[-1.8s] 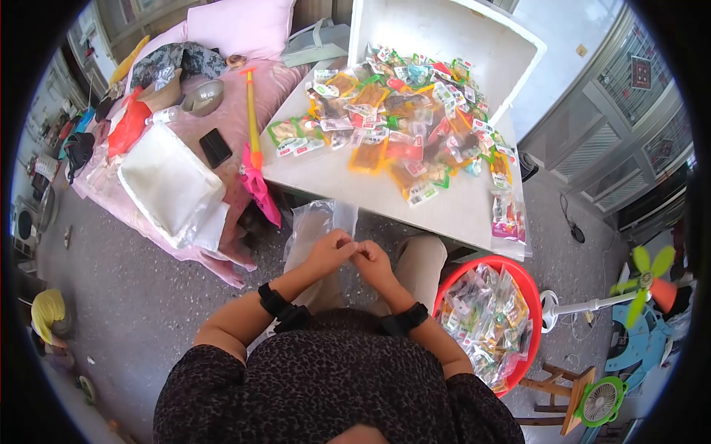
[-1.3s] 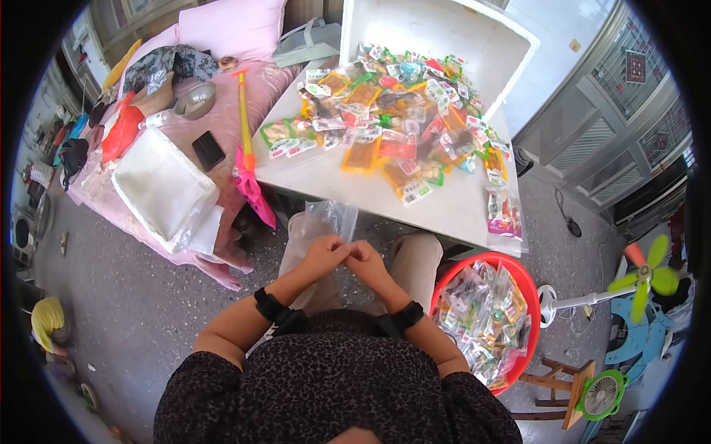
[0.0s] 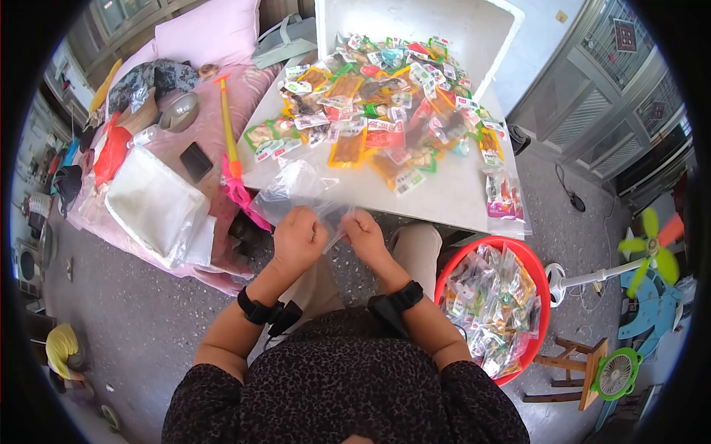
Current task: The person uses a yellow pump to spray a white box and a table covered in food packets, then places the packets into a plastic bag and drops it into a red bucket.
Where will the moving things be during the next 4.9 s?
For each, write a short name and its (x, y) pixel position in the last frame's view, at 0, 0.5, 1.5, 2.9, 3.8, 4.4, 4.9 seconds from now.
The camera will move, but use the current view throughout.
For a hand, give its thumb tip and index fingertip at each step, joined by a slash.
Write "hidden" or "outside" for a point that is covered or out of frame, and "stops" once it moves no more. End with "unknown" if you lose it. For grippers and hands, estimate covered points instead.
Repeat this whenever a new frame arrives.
clear plastic zip bag: (298, 198) (292, 170) (294, 168) (301, 187) (304, 192) (306, 179) (308, 182)
yellow snack packet: (397, 172) (396, 171) (380, 177) (382, 204) (320, 192) (309, 177) (311, 181)
yellow snack packet: (348, 143) (348, 143) (348, 143) (348, 143) (348, 143) (344, 145) (364, 145)
left hand: (317, 224)/(314, 222) (328, 191)/(325, 188) (338, 191)/(333, 188) (349, 202)/(354, 189) (351, 197)/(350, 196) (341, 198)/(339, 195) (342, 201)/(341, 199)
right hand: (344, 218)/(342, 224) (400, 181)/(408, 175) (385, 191)/(393, 174) (408, 202)/(404, 199) (355, 191)/(351, 189) (362, 151)/(362, 152) (372, 162)/(369, 160)

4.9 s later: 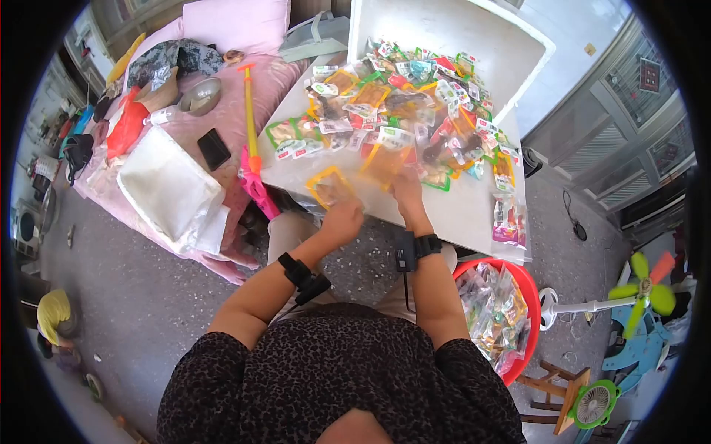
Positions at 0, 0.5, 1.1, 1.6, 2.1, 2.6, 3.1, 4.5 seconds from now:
clear plastic zip bag: (328, 189) (331, 195) (326, 196) (326, 190) (327, 188) (340, 189) (348, 175) (351, 178)
yellow snack packet: (331, 189) (336, 193) (333, 193) (332, 187) (331, 187) (337, 190) (342, 179) (344, 180)
yellow snack packet: (386, 159) (405, 189) (402, 206) (388, 201) (386, 203) (353, 190) (355, 172) (357, 173)
left hand: (359, 211)/(358, 209) (368, 206)/(368, 204) (367, 201)/(366, 200) (370, 205)/(369, 204) (372, 202)/(370, 199) (374, 210)/(372, 210) (376, 202)/(375, 201) (387, 215)/(389, 193)
right hand: (391, 176)/(388, 173) (405, 208)/(407, 206) (391, 221)/(392, 219) (398, 205)/(393, 206) (403, 213)/(399, 206) (383, 214)/(383, 216) (437, 181)/(434, 181) (441, 218)/(443, 213)

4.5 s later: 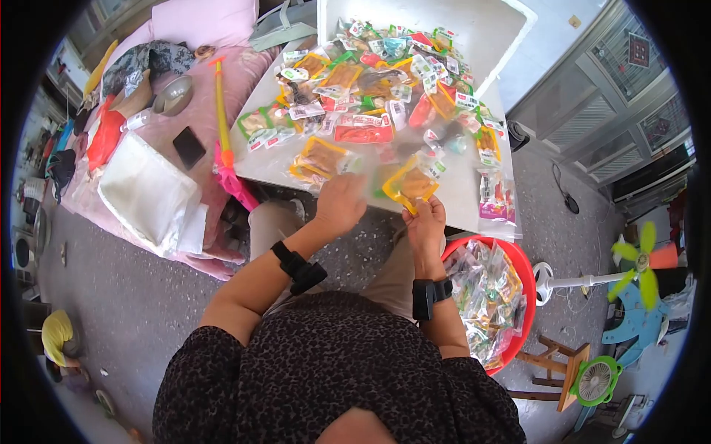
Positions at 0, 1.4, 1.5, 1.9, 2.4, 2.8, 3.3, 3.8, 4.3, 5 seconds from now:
clear plastic zip bag: (322, 163) (325, 170) (327, 170) (331, 177) (335, 176) (336, 170) (345, 234) (363, 257) (478, 290) (489, 268)
yellow snack packet: (413, 181) (388, 201) (376, 198) (334, 177) (323, 171) (322, 165) (349, 247) (380, 270) hidden hidden
left hand: (363, 199)/(363, 176) (363, 198)/(363, 193) (369, 199)/(370, 193) (365, 207)/(362, 204) (351, 229)/(355, 214) (336, 199)/(338, 191) (329, 211)/(335, 211) (355, 240)/(360, 240) (331, 233)/(333, 234) (324, 235)/(323, 234)
right hand: (421, 198)/(423, 192) (396, 208)/(394, 193) (386, 202)/(383, 187) (374, 198)/(373, 198) (375, 201)/(371, 199) (400, 191)/(402, 185) (384, 235)/(383, 207) (404, 269)/(405, 264) (495, 304)/(494, 305) (539, 285)/(539, 286)

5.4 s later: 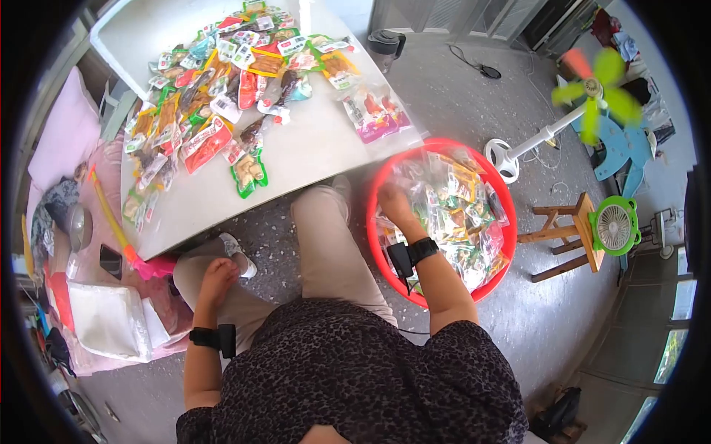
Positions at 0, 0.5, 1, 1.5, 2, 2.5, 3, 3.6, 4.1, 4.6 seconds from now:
clear plastic zip bag: hidden hidden hidden hidden hidden hidden hidden (121, 329) (130, 292) (195, 270)
left hand: (229, 264)/(231, 263) (158, 283)/(159, 282) (125, 315)/(124, 314) (119, 324)/(119, 324) (131, 331)/(130, 329) (132, 324)/(131, 324) (131, 328)/(131, 326) (117, 330)/(119, 331) (147, 304)/(151, 307) (214, 283)/(217, 285)
right hand: (380, 193)/(380, 190) (308, 227)/(306, 217) (303, 231)/(300, 223) (301, 231)/(297, 223) (307, 226)/(306, 219) (308, 222)/(309, 213) (300, 233)/(300, 218) (307, 225)/(303, 219) (257, 243)/(255, 231) (222, 271)/(223, 272)

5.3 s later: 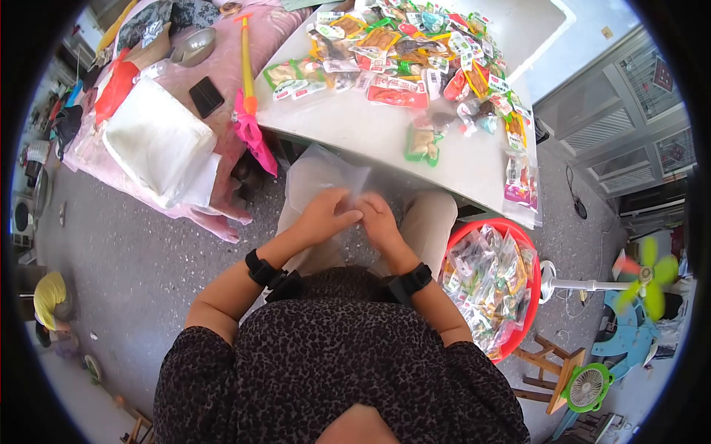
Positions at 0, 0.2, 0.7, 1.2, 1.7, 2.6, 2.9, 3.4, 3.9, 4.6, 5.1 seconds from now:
green snack packet: (423, 141) (423, 141) (423, 141) (423, 141) (423, 141) (411, 145) (413, 149) (424, 162) (426, 160) (365, 149) (379, 126)
clear plastic zip bag: (328, 180) (330, 180) (332, 180) (323, 178) (321, 94) (334, 131) (333, 131) (335, 140) (335, 143) (354, 144) (375, 125)
left hand: (353, 211)/(350, 197) (355, 215)/(352, 203) (345, 203)/(344, 206) (339, 202)/(340, 190) (320, 118)/(323, 104) (387, 152)/(387, 148) (385, 152)/(385, 148) (387, 155)/(384, 153) (391, 155)/(384, 153) (400, 156)/(396, 155) (398, 149)/(397, 147)
right hand: (357, 202)/(354, 206) (360, 200)/(356, 203) (361, 202)/(356, 206) (358, 205)/(356, 208) (391, 154)/(392, 149) (445, 138)/(452, 138) (435, 147)/(434, 145) (446, 171)/(444, 164) (449, 170)/(447, 161) (398, 170)/(393, 169) (392, 149)/(388, 149)

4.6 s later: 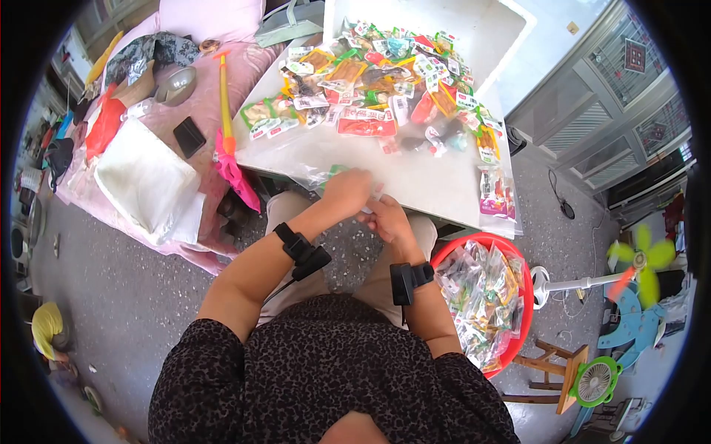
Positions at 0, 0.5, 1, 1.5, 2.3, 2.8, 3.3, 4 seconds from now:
green snack packet: (337, 181) (349, 158) (340, 152) stops
clear plastic zip bag: (324, 178) (344, 158) (336, 150) stops
red snack packet: (367, 122) (367, 122) (367, 122) (367, 122) (364, 126) (400, 152) stops
small dark snack packet: (412, 143) (412, 143) (412, 143) (410, 155) (443, 170) stops
right hand: (368, 198)/(364, 198) (362, 179)/(359, 179) (410, 155)/(410, 150) (395, 158)/(399, 152) (391, 131)/(396, 129) (401, 111)/(404, 108) (374, 99)/(369, 91) (410, 113)/(409, 110)

